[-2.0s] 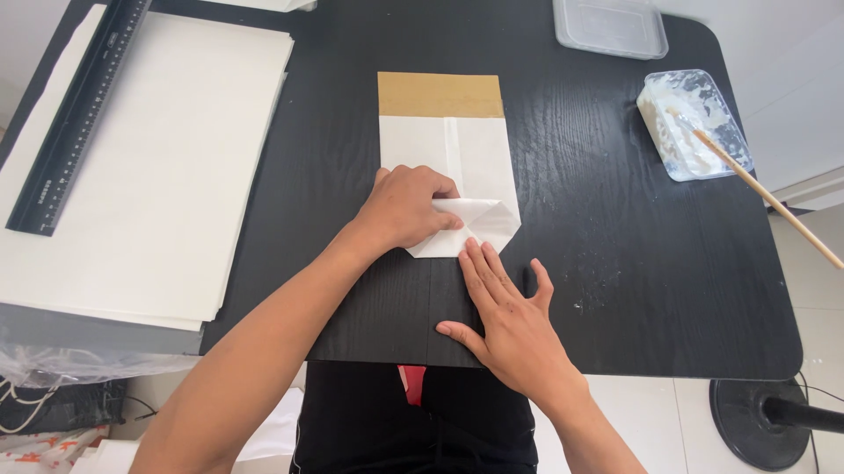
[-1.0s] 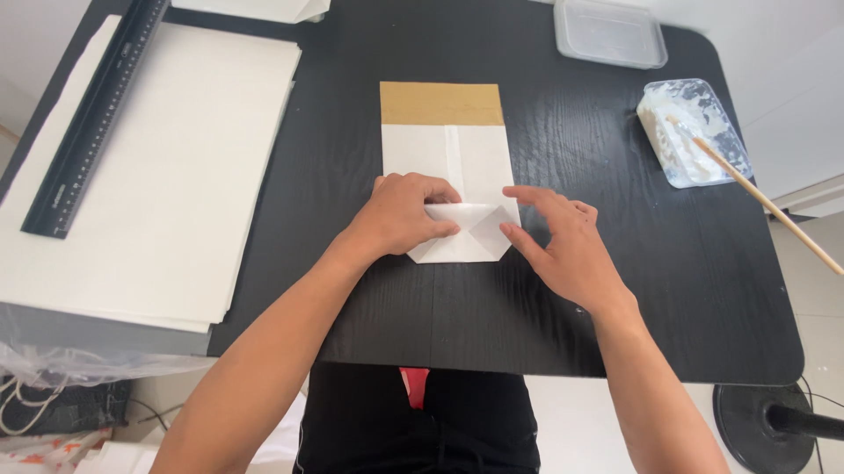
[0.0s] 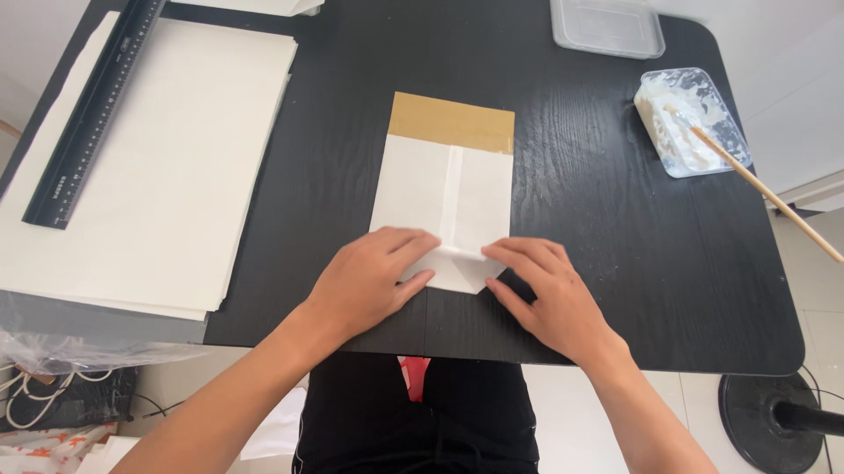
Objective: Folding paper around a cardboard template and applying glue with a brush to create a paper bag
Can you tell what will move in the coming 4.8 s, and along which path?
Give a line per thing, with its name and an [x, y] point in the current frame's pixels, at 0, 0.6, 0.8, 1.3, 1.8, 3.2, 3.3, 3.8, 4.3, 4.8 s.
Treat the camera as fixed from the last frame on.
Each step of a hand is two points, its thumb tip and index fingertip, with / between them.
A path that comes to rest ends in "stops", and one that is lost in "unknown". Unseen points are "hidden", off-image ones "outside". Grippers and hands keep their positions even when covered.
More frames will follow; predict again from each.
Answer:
white paper bag: [443, 211] [436, 220] [435, 225] [433, 225] [430, 235] [385, 411] [385, 406] [383, 407] [597, 308] [531, 163]
brown cardboard template: [452, 124] [446, 131] [445, 135] [443, 134] [423, 140] [271, 371] [252, 371] [235, 370] [222, 271] [416, 197]
left hand: [427, 272]/[436, 243] [404, 304]/[406, 294] [403, 299]/[410, 284] [399, 257]/[405, 249] [418, 349]/[424, 298] [247, 369]/[224, 377] [233, 363]/[213, 363] [213, 368]/[189, 353] [38, 253]/[40, 248] [324, 190]/[333, 173]
right hand: [493, 282]/[483, 249] [477, 317]/[466, 301] [473, 311]/[466, 297] [487, 270]/[479, 257] [482, 363]/[475, 361] [451, 438]/[451, 417] [456, 437]/[461, 414] [460, 438]/[468, 425] [650, 359]/[658, 342] [629, 184]/[637, 179]

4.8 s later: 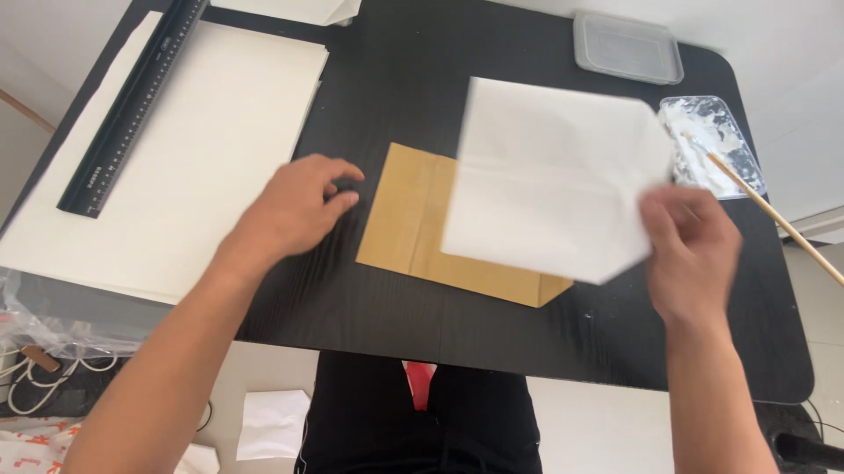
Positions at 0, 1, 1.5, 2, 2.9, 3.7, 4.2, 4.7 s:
white paper bag: [554, 178] outside outside outside outside stops
black ruler: [137, 95] [137, 95] [137, 95] [137, 95] [137, 95] [157, 42] [144, 63] [158, 74]
left hand: [351, 194]/[359, 178] [322, 118]/[328, 115] [333, 121]/[340, 114] [334, 126]/[342, 118] [326, 109]/[332, 107] [153, 56]/[153, 46] [102, 94]/[99, 90] [122, 99]/[118, 92]
right hand: [648, 204]/[657, 200] outside outside [316, 23]/outside [294, 17]/outside [268, 230]/[239, 222] stops

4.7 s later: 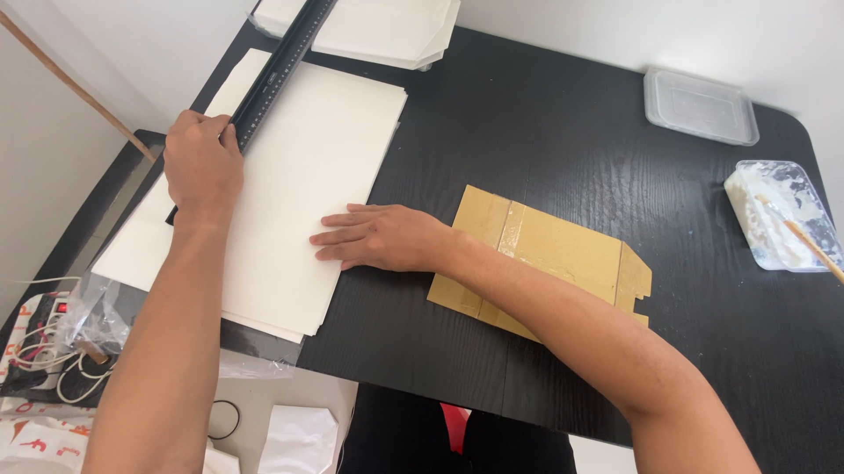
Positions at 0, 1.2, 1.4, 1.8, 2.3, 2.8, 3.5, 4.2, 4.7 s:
brown cardboard template: [543, 261] [543, 261] [543, 261] [543, 261] [543, 261] [599, 310] [728, 371] [664, 199] [572, 234]
white paper sheet: hidden [301, 207] [303, 208] [375, 184] [376, 275] [398, 280] [509, 243] [540, 287] [518, 286]
left hand: [225, 132]/[222, 125] [227, 131]/[228, 127] [228, 130]/[228, 127] [227, 129]/[228, 124] [231, 131]/[235, 124] [446, 240]/[432, 228] [546, 269]/[545, 245] [534, 257]/[542, 251] [511, 255]/[491, 195]
right hand: [341, 270]/[317, 254] [327, 252]/[329, 244] [332, 259]/[335, 252] [338, 278]/[338, 272] [427, 324]/[423, 319] [542, 373]/[554, 296] outside/[811, 426] [711, 243]/[714, 187] [529, 293]/[543, 233]

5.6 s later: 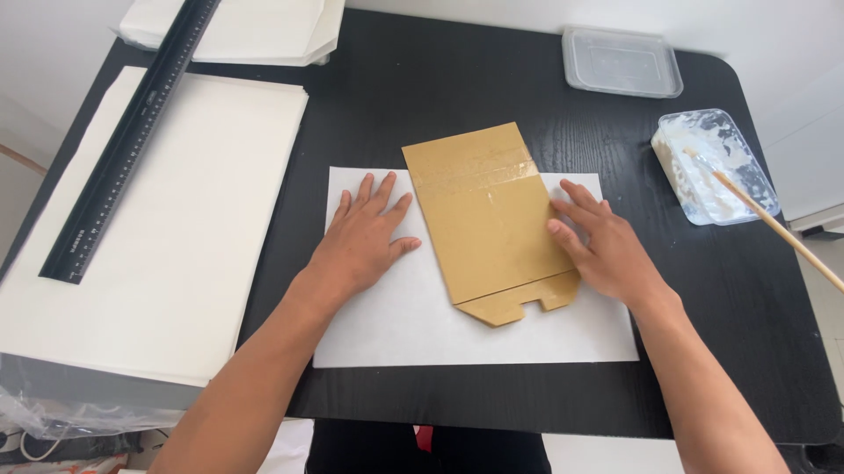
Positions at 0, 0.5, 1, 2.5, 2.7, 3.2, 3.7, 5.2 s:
brown cardboard template: [488, 221] [477, 227] [476, 223] [475, 210] stops
left hand: [421, 238]/[407, 201] [407, 224]/[409, 196] [405, 215]/[406, 191] [406, 219]/[409, 192] stops
right hand: [545, 222]/[549, 202] [555, 236]/[542, 219] [546, 232]/[542, 217] [542, 222]/[537, 204] [545, 224]/[540, 203] [542, 227]/[538, 202] stops

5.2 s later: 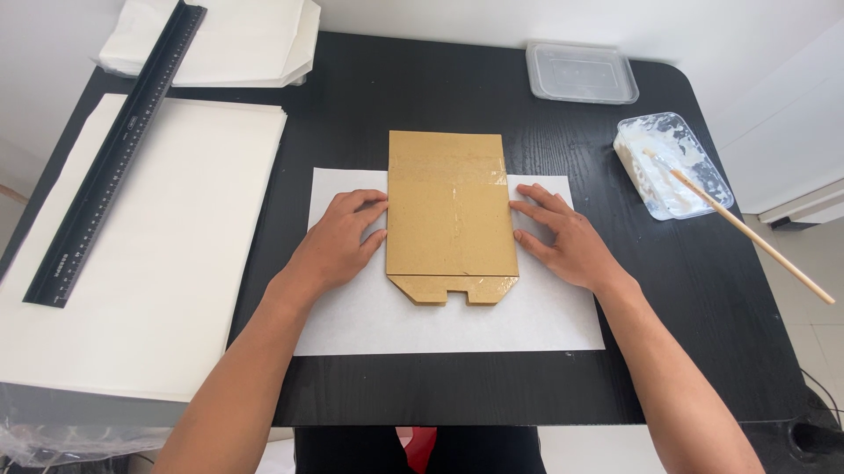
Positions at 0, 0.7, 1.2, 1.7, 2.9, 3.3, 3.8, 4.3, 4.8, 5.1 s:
brown cardboard template: [450, 215] [450, 216] [449, 216] [451, 216] [450, 216] [465, 216] [477, 216] [476, 216] [475, 217] [469, 214]
white paper sheet: [446, 263] [446, 263] [446, 263] [446, 263] [459, 269] [490, 301] [483, 288] [476, 286] [474, 283] [474, 272]
left hand: [387, 232]/[387, 208] [386, 230]/[387, 206] [387, 229]/[388, 205] [374, 219]/[374, 199] [358, 202]/[346, 201] [450, 219]/[430, 203] [469, 244]/[452, 227] [421, 238]/[442, 237] [431, 247]/[447, 242] [433, 254]/[448, 248]

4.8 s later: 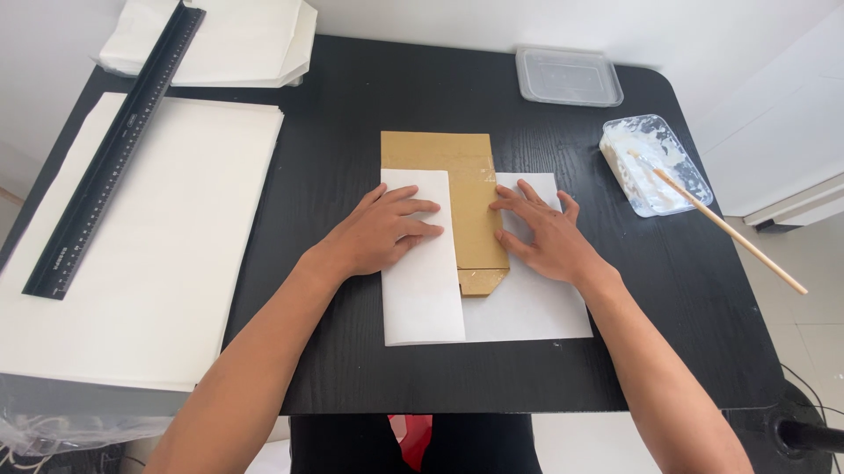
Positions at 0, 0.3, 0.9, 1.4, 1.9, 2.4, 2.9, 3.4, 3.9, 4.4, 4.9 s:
brown cardboard template: [466, 211] [460, 208] [461, 207] [460, 207] [454, 204] [415, 155] [415, 155] [422, 152] [426, 153] stops
white paper sheet: [464, 274] [464, 263] [470, 262] [469, 258] [459, 258] [458, 258] [457, 259] stops
left hand: [423, 239]/[438, 234] [424, 246]/[440, 240] [423, 246]/[440, 241] [424, 242]/[436, 227] [426, 242]/[433, 217] [429, 242]/[431, 211] [429, 240]/[442, 214] [428, 238]/[436, 210] [424, 231]/[414, 194] [426, 229]/[422, 198] [429, 234]/[440, 214]
right hand: [498, 233]/[489, 209] [499, 221]/[483, 199] [515, 209]/[541, 153] [536, 200]/[546, 205] [474, 226]/[481, 228] [454, 238]/[456, 226] [448, 239]/[445, 223] [484, 222]/[477, 192] [458, 232]/[455, 198] [454, 237]/[451, 200] [452, 240]/[441, 205]

